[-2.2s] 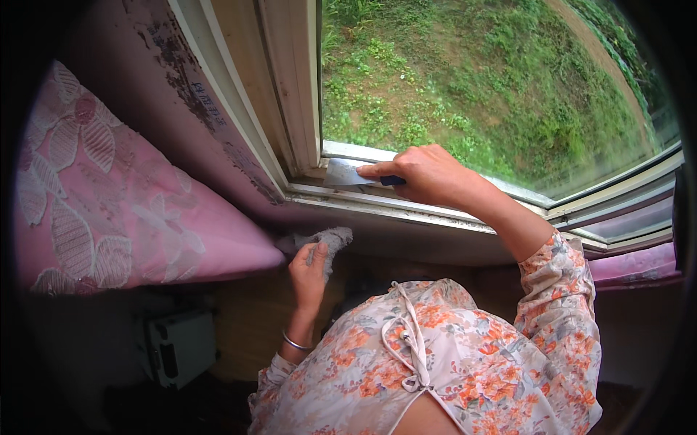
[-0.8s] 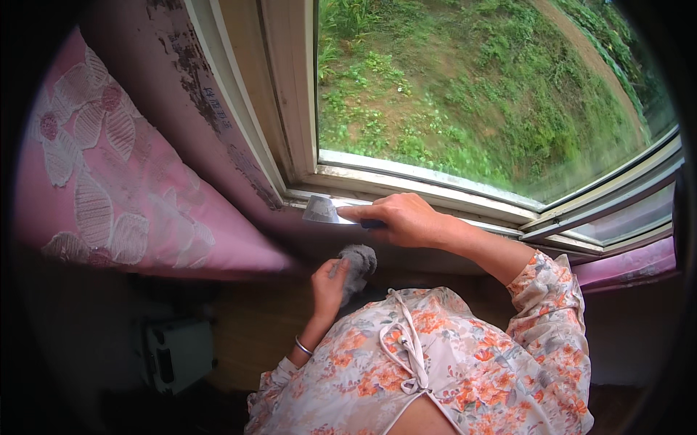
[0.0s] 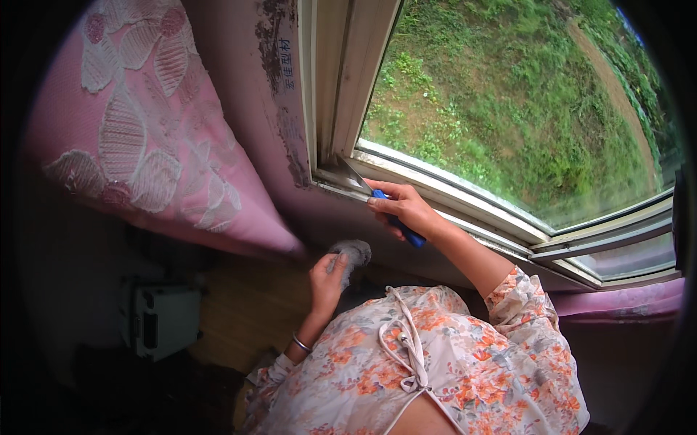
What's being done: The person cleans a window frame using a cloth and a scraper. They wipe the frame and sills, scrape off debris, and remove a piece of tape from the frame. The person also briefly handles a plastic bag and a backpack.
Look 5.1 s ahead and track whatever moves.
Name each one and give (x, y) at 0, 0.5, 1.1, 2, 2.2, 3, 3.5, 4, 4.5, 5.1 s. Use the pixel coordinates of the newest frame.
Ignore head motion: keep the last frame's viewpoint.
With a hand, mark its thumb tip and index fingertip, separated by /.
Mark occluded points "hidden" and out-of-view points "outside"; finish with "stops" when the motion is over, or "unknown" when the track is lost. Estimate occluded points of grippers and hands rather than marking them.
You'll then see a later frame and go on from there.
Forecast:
blue-handled metal scraper: (376, 195) (384, 201) (443, 216) (462, 233) (465, 234) (448, 227) (457, 239) (464, 244) (475, 259) (511, 242)
gray cleaning cloth: (351, 258) (358, 263) (325, 26) hidden (311, 30) outside (309, 82) (333, 174) (319, 127) (304, 129)
left hand: (344, 255)/(345, 260) (348, 259)/(350, 264) (380, 72)/(358, 46) unknown
right hand: (370, 203)/(362, 182) (377, 211)/(364, 186) (437, 238)/(431, 193) (458, 256)/(452, 216) (459, 255)/(455, 217) (443, 250)/(434, 204) (449, 258)/(444, 216) (458, 265)/(451, 223) (467, 276)/(464, 236) (501, 265)/(520, 238)

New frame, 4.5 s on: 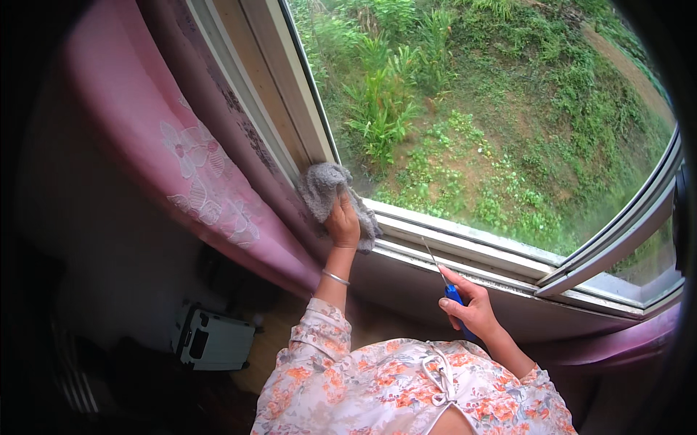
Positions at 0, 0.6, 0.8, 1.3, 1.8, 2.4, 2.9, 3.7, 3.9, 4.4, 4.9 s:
blue-handled metal scraper: (450, 288) (498, 274) (526, 284) (485, 283) (457, 273) (456, 268) (460, 266) (396, 213) (351, 228) (295, 75) (238, 4)
gray cleaning cloth: (329, 190) (319, 192) (308, 184) (308, 185) (330, 209) (313, 161) (235, 51) (246, 113) (300, 165) (256, 35) outside
left hand: (345, 194)/(338, 183) (314, 184)/(290, 175) (320, 174)/(295, 167) (335, 172)/(300, 177) (355, 204)/(322, 203) (333, 163)/(291, 150) (271, 65)/(219, 44) (209, 46)/(222, 19) (277, 120)/(302, 80) (252, 115)/(231, 62) (193, 55)/(141, 30)
right hand: (441, 304)/(440, 268) (491, 298)/(506, 268) (517, 306)/(538, 280) (488, 304)/(492, 277) (462, 294)/(461, 267) (460, 291)/(461, 264) (460, 290)/(462, 262) (400, 237)/(378, 200) (360, 247)/(337, 219) (282, 76)/(278, 54) outside

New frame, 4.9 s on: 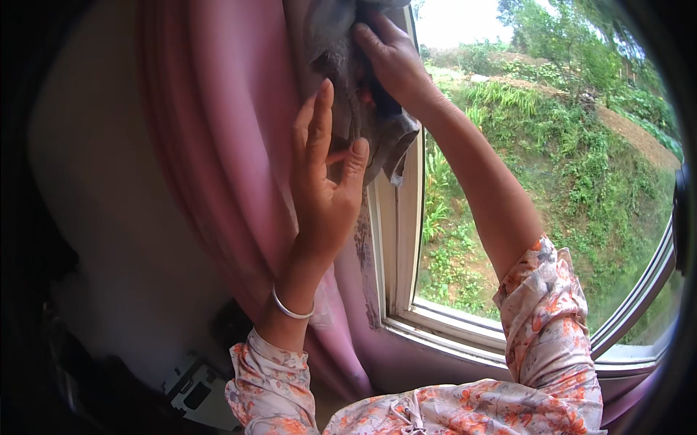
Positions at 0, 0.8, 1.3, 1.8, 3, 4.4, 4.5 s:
blue-handled metal scraper: (383, 100) (397, 335) (389, 260) (365, 122) hidden hidden hidden
gray cleaning cloth: (343, 71) (388, 316) (383, 254) (341, 56) (559, 200) (518, 357) (519, 360)
sliding glass window sash: (550, 174) (550, 174) (550, 174) (550, 174) (496, 158) (581, 230) (584, 236)
left hand: (363, 139)/(330, 84) (389, 329)/(374, 308) (394, 286)/(376, 262) (375, 313)/(362, 292) (416, 268)/(377, 260) (493, 303)/(461, 288) (503, 312)/(474, 292)
right hand: (353, 29)/(356, 13) (395, 339)/(395, 332) (388, 282)/(384, 270) (352, 56)/(341, 49) (545, 209)/(541, 190) (538, 360)/(509, 348) (532, 364)/(508, 350)

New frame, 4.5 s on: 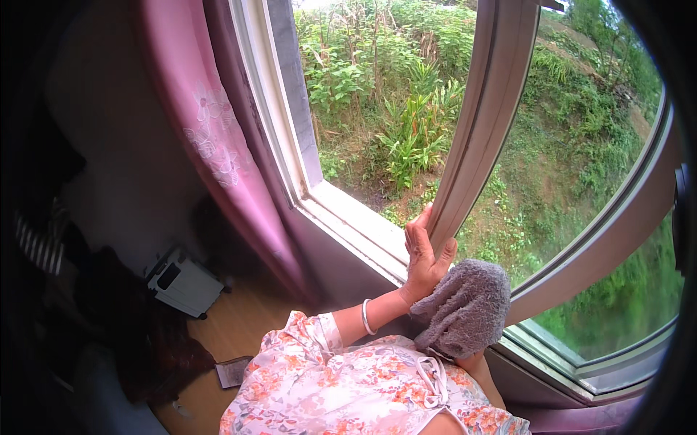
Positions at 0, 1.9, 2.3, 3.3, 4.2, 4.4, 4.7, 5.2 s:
blue-handled metal scraper: hidden (384, 229) (383, 236) (371, 210) (366, 225) (380, 219) (401, 215) (374, 218)
gray cleaning cloth: (466, 308) (357, 309) (351, 308) (355, 306) (349, 312) (347, 316) (348, 318) (353, 313)
sliding glass window sash: (572, 163) (618, 244) stops
left hand: (457, 240)/(428, 204) (350, 309)/(352, 300) (345, 306)/(345, 298) (352, 306)/(351, 298) (345, 314)/(342, 307) (345, 318)/(342, 311) (345, 319)/(343, 313) (351, 315)/(348, 309)
right hand: (479, 318)/(457, 290) (397, 257)/(393, 234) (395, 256)/(398, 246) (403, 214)/(404, 213) (386, 206)/(392, 212) (402, 201)/(391, 213) (420, 210)/(406, 205) (399, 219)/(401, 218)

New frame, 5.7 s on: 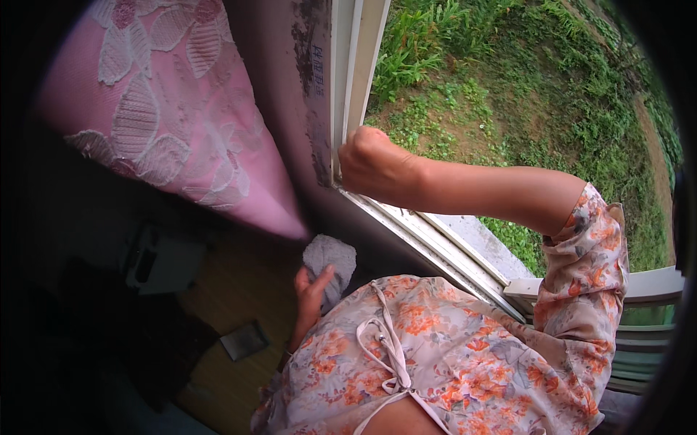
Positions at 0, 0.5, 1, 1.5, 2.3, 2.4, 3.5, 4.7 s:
blue-handled metal scraper: (359, 158) (352, 159) (387, 168) (416, 205) (451, 245) (453, 252) (397, 222) (377, 198)
gray cleaning cloth: (331, 263) (338, 261) (334, 263) (345, 253) (341, 254) (343, 253) (334, 261) (339, 258)
left hand: (330, 266)/(325, 254) (337, 264)/(333, 253) (333, 267)/(329, 256) (345, 258)/(343, 247) (339, 258)/(336, 246) (341, 257)/(338, 245) (332, 262)/(330, 250) (337, 262)/(334, 250)
right hand: (373, 166)/(381, 168) (392, 161)/(401, 168) (412, 162)/(415, 164) (439, 225)/(432, 198) (467, 272)/(468, 244) (467, 278)/(468, 251) (416, 222)/(403, 220) (395, 198)/(388, 203)

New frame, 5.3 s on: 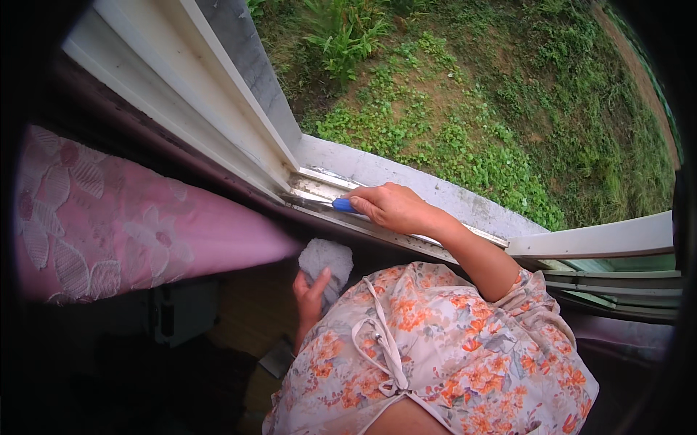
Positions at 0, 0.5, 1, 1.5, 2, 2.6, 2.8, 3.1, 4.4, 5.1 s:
blue-handled metal scraper: (334, 203) (402, 210) (451, 238) (452, 235) (443, 257) (432, 237) (426, 233) (417, 233) (371, 235) (411, 215)
gray cleaning cloth: (328, 265) (323, 259) (333, 259) (339, 283) (308, 245) (302, 235) (300, 235) (292, 234) (295, 236) (298, 236)
left hand: (326, 269)/(321, 256) (320, 265)/(316, 254) (332, 260)/(333, 252) (331, 267)/(323, 262) (284, 207)/(268, 199) (287, 201)/(284, 202) (287, 201)/(284, 203) (283, 204)/(280, 205) (289, 200)/(284, 206) (289, 204)/(283, 203)
right hand: (353, 201)/(350, 202) (423, 222)/(415, 212) (462, 259)/(469, 238) (460, 260)/(469, 242) (453, 280)/(461, 263) (440, 266)/(450, 247) (435, 262)/(443, 242) (427, 262)/(435, 242) (396, 258)/(394, 234) (423, 237)/(429, 220)

